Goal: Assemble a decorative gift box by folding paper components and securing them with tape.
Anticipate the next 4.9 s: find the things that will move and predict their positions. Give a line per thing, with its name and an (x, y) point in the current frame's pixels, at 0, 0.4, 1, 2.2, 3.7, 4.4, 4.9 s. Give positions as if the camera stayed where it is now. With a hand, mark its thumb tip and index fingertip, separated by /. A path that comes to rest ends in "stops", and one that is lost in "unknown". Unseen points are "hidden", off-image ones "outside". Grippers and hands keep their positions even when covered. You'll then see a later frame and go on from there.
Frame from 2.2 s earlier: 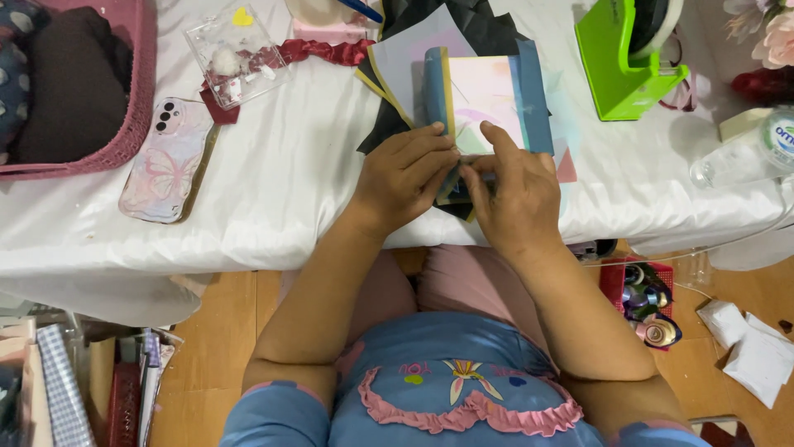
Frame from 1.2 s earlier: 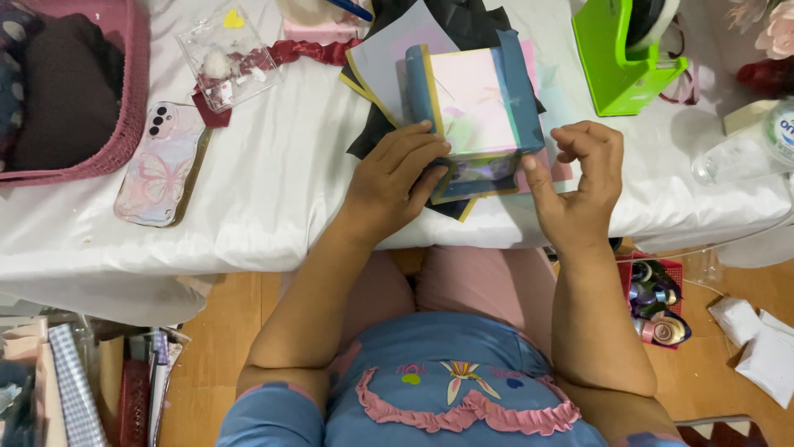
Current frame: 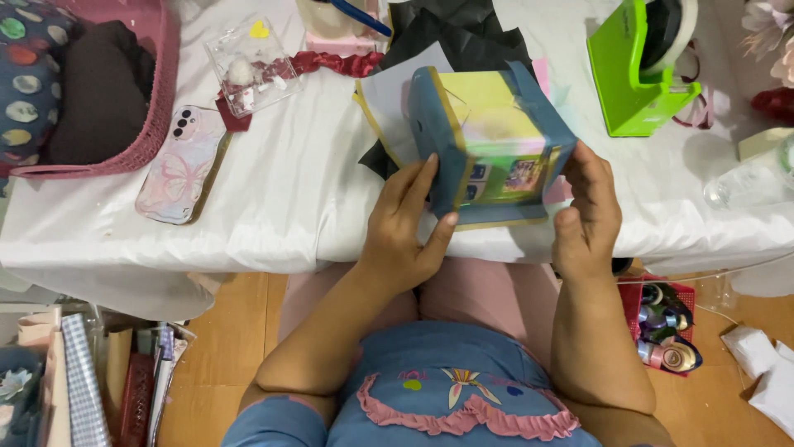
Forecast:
box wrapped in blue gold-edged paper: (489, 144) (500, 159) (495, 150) (394, 97) (474, 170) stops
left hand: (454, 211)/(431, 157) (452, 228)/(425, 172) (439, 197)/(435, 178) (272, 163)/(273, 164) (432, 203)/(431, 206) (431, 204)/(427, 201) (428, 209)/(421, 199)
right hand: (571, 214)/(579, 145) (536, 256)/(614, 164) (539, 202)/(562, 189) (458, 211)/(470, 181) (546, 193)/(546, 184) (550, 187)/(546, 190) (543, 193)/(560, 196)

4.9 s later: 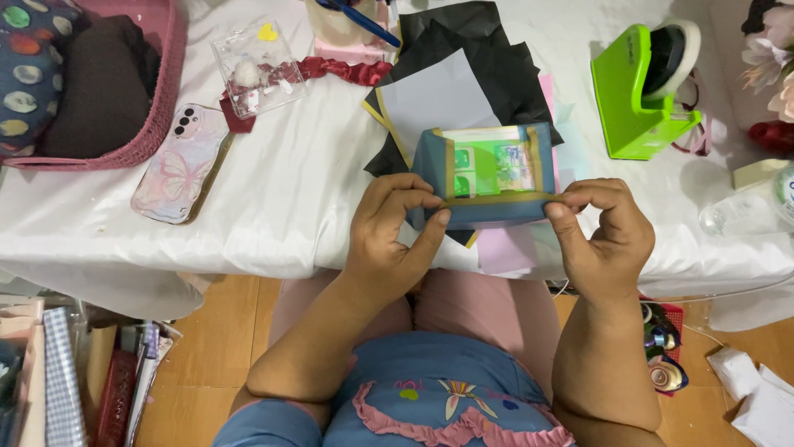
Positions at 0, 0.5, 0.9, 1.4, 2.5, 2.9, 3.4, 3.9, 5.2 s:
left hand: (442, 211)/(435, 200) (440, 211)/(440, 203) (440, 205)/(436, 189) (442, 205)/(439, 195) (440, 203)/(439, 185) (440, 200)/(441, 188) (436, 200)/(440, 191) (432, 195)/(443, 195) (462, 206)/(461, 206)
right hand: (553, 200)/(570, 204) (556, 196)/(563, 205) (556, 192)/(565, 203) (554, 193)/(562, 205) (553, 192)/(562, 205) (554, 192)/(564, 206) (553, 191)/(564, 206) (554, 183)/(582, 183) (556, 181)/(570, 180)

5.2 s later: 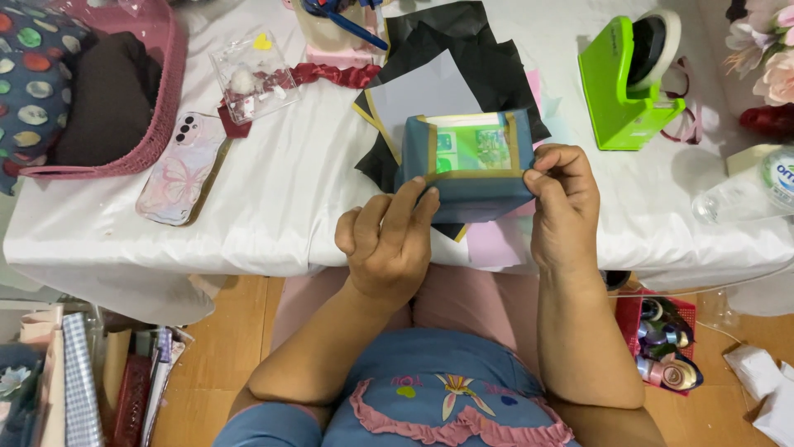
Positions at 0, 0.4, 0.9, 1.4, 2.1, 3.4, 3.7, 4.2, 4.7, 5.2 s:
box wrapped in blue gold-edged paper: (466, 164) (465, 166) (465, 167) (464, 166) (464, 173) (461, 168) (458, 169) stops
small piece of clear tape: hidden hidden hidden hidden hidden hidden (524, 159) (503, 158) (493, 163) hidden
left hand: (431, 196)/(432, 196) (456, 210)/(448, 186) (504, 252)/(530, 186) (451, 219)/(528, 185) (446, 225)/(525, 190) (454, 222)/(520, 187) (454, 217)/(518, 186) (457, 217)/(517, 185) (455, 210)/(517, 178) (456, 213)/(522, 183)
right hand: (530, 172)/(543, 170) (530, 175)/(540, 174) (534, 182)/(545, 164) (694, 90)/(705, 85) (686, 102)/(697, 111) (633, 115)/(634, 122) (533, 161)/(532, 158) (510, 158)/(512, 156) (496, 166)/(503, 154) (487, 141)/(510, 72)

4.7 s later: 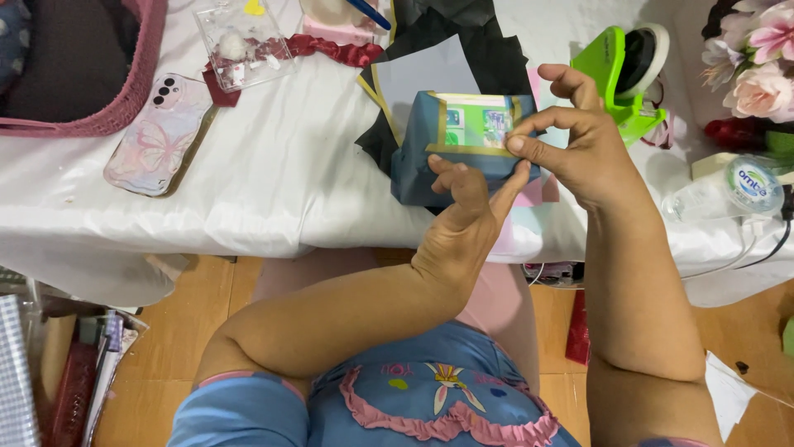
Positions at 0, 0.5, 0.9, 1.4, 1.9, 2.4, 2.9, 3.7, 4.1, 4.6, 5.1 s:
box wrapped in blue gold-edged paper: (464, 147) (466, 143) (470, 147) (476, 151) (472, 150) (476, 145) (490, 146) (483, 152) stops
small piece of clear tape: hidden hidden hidden hidden (647, 121) (601, 120) (525, 120) (460, 142) (474, 125) (446, 153) hidden
left hand: (465, 187)/(528, 158) (466, 189)/(531, 164) (468, 194)/(531, 168) (461, 195)/(535, 169) (460, 196)/(531, 169) (445, 183)/(542, 164) (460, 192)/(465, 164) (444, 188)/(447, 172) (441, 184)/(448, 174) (439, 185)/(447, 176) (438, 188)/(441, 195)
right hand: (508, 145)/(516, 134) (501, 120)/(529, 52) (694, 80)/(706, 73) (662, 103)/(675, 116) (654, 130)/(662, 135) (638, 141)/(637, 134) (543, 124)/(531, 118) (474, 141)/(448, 67) (496, 119)/(448, 57) (456, 150)/(419, 94) (454, 144)/(459, 89)

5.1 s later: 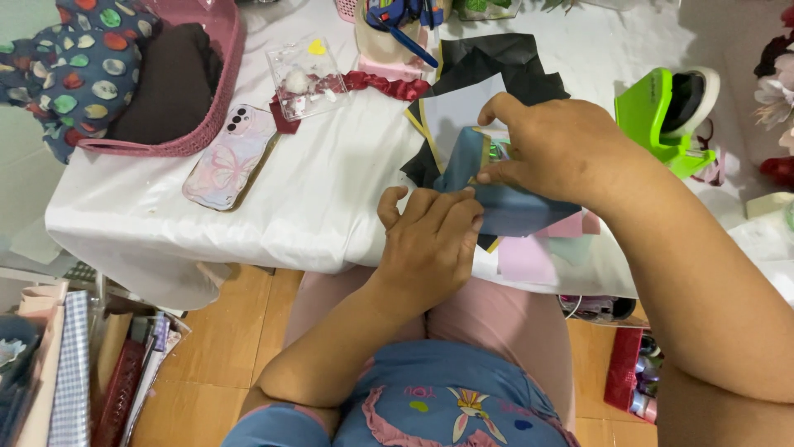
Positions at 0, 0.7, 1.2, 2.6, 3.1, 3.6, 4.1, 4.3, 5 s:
box wrapped in blue gold-edged paper: (511, 186) (517, 178) (521, 182) (532, 186) (523, 201) stops
left hand: (468, 216)/(471, 222) (471, 223)/(470, 202) (478, 223)/(458, 171) (485, 243)/(450, 186) (506, 281)/(458, 164) (498, 260)/(459, 173) (492, 255)/(452, 179) stops
right hand: (485, 175)/(492, 125) (660, 116)/(760, 17) (587, 209)/(569, 180) (559, 249)/(613, 214) (505, 267)/(539, 196) (508, 265)/(541, 195) (506, 265)/(540, 198) (507, 265)/(540, 198) (506, 263)/(555, 194)

